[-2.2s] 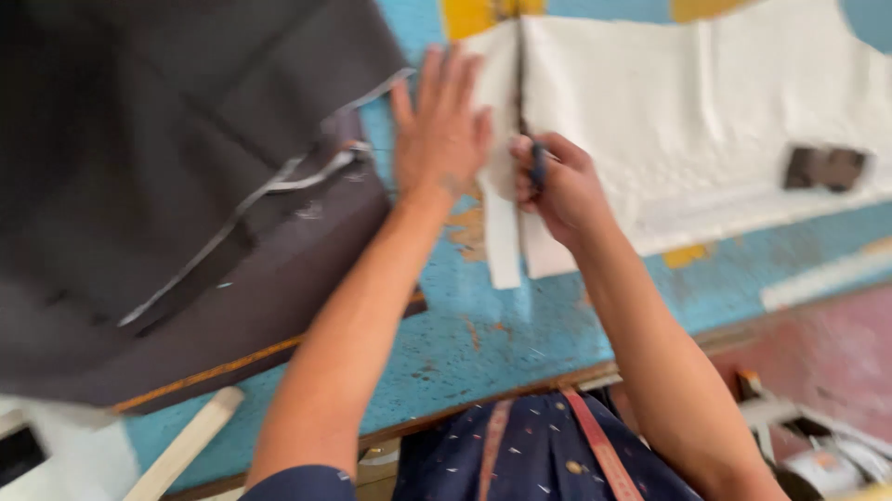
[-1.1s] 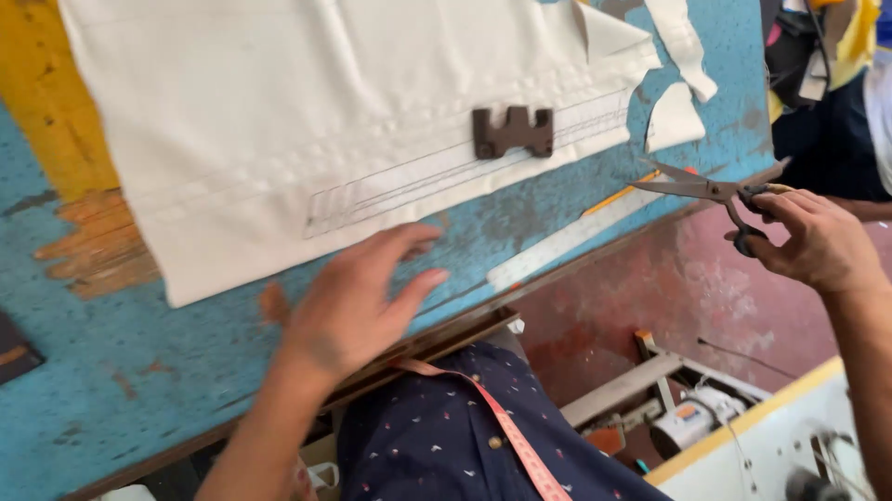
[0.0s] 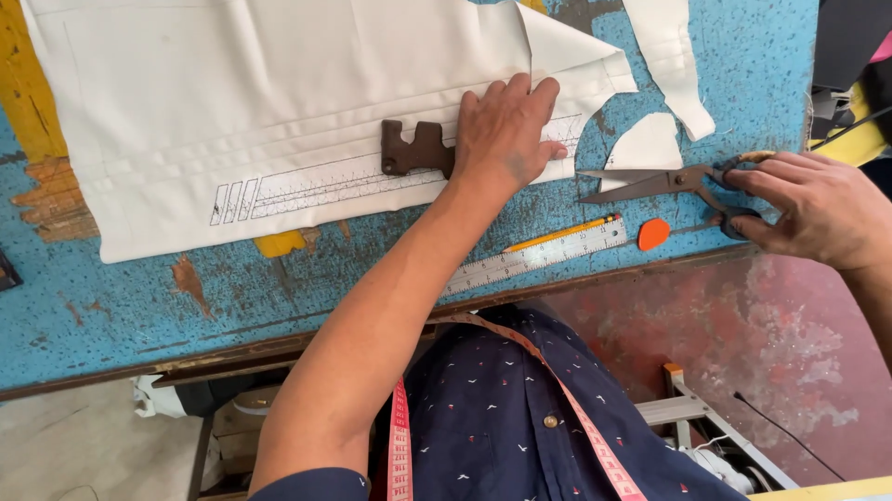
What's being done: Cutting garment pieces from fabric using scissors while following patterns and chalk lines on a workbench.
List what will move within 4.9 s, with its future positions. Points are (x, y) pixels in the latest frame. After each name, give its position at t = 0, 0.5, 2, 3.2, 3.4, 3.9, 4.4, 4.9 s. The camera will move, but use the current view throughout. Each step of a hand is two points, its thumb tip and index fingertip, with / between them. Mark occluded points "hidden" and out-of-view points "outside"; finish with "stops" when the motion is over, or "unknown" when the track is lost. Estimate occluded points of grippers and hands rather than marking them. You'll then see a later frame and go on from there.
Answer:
large tailor's scissors: (683, 181) (642, 166) (578, 180) (521, 192) (519, 191) (487, 194) (444, 200) (416, 206)
left hand: (563, 152)/(543, 116) (563, 151)/(548, 101) (571, 151)/(559, 92) (575, 142)/(565, 85) (558, 134)/(538, 103) (376, 135)/(355, 117) (370, 129)/(354, 109) (363, 131)/(350, 103)
right hand: (731, 221)/(729, 176) (699, 197)/(688, 165) (636, 208)/(619, 171) (579, 203)/(559, 177) (564, 208)/(547, 176) (543, 215)/(525, 185) (502, 221)/(483, 192) (471, 230)/(451, 205)

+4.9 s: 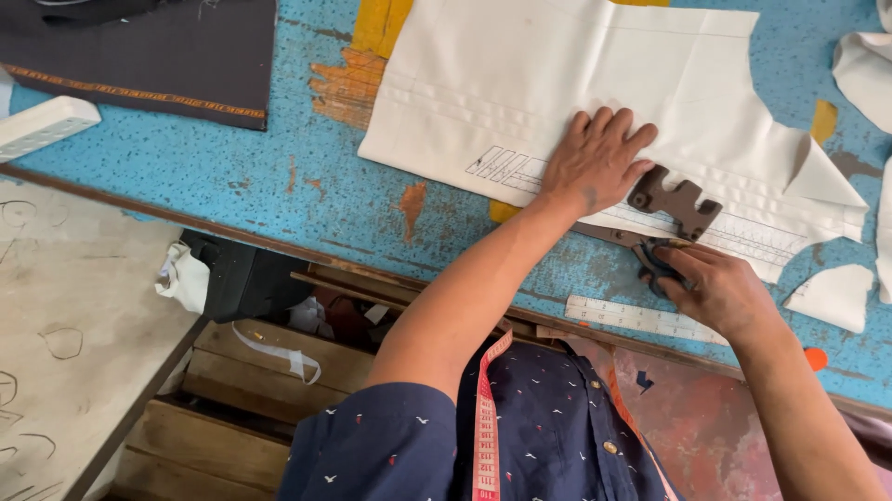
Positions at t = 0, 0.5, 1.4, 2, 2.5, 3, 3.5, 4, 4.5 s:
large tailor's scissors: (630, 239) (611, 235) (563, 220) (507, 201) (476, 202) (439, 219) stops
white marked garment panel: (606, 118) (606, 118) (606, 118) (606, 118) (606, 118) (606, 118) (590, 115) (686, 132) (713, 155)
notched dark metal weight: (675, 203) (675, 203) (675, 203) (675, 203) (675, 203) (675, 203) (673, 178) (753, 198) outside
left hand: (648, 161)/(642, 136) (638, 158)/(634, 136) (570, 151)/(589, 111) (565, 143)/(587, 105) (566, 145)/(589, 106) (501, 47)/(506, 25) (452, 50)/(430, 39) (675, 2)/outside (709, 119)/(668, 82)
right hand: (662, 281)/(659, 253) (642, 273)/(638, 247) (589, 254)/(585, 228) (529, 234)/(526, 208) (489, 226)/(485, 202) (459, 242)/(455, 220) (628, 196)/(659, 138) (743, 194)/(782, 165) outside

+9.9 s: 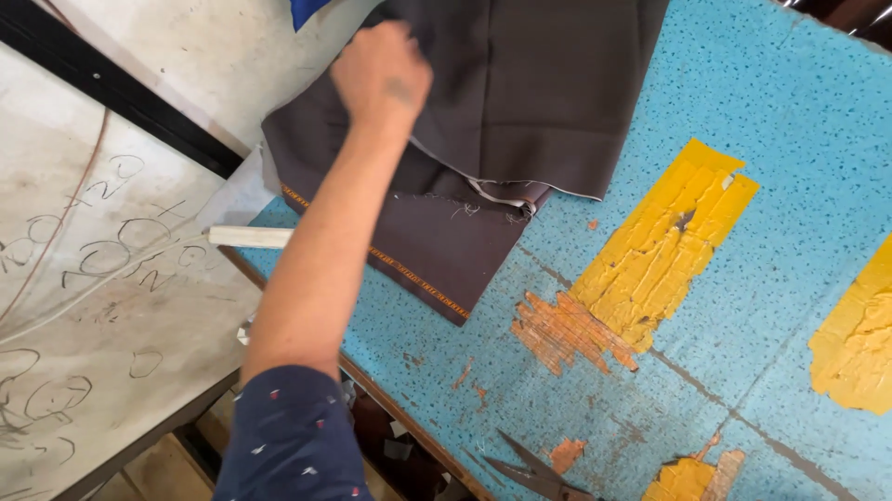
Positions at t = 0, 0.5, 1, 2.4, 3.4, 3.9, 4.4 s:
large dark gray fabric: (467, 132) (565, 118) (629, 162) (619, 199) (829, 290) (627, 170) (646, 204)
small folded dark fabric piece: hidden (435, 117) (435, 117) (440, 130) outside hidden hidden
left hand: (411, 55)/(412, 59) outside outside (486, 141)/(468, 107) (873, 411)/outside (715, 257)/(681, 219) outside

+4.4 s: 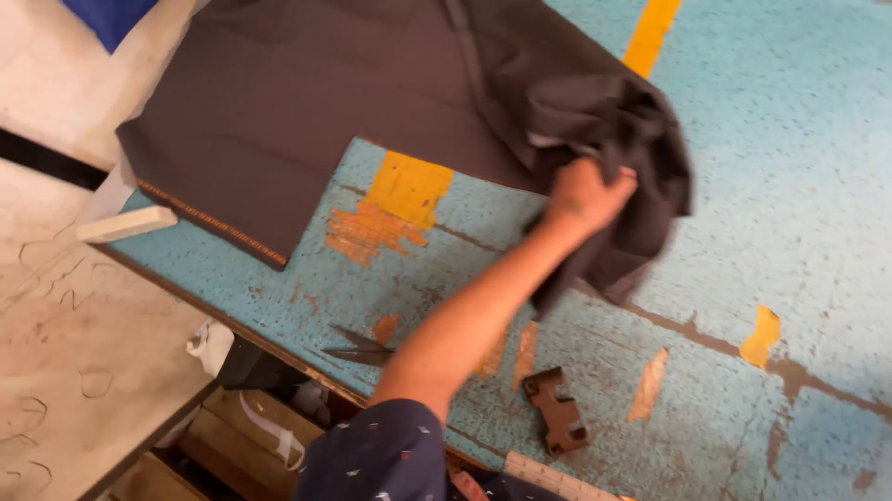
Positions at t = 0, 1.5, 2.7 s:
large dark gray fabric: (432, 118) (515, 130) (602, 182)
left hand: (624, 173)/(605, 187) (405, 90)/(375, 69) (534, 200)/(548, 186)
right hand: (842, 363)/(871, 330) (626, 164)/(646, 168) (601, 162)/(601, 143)

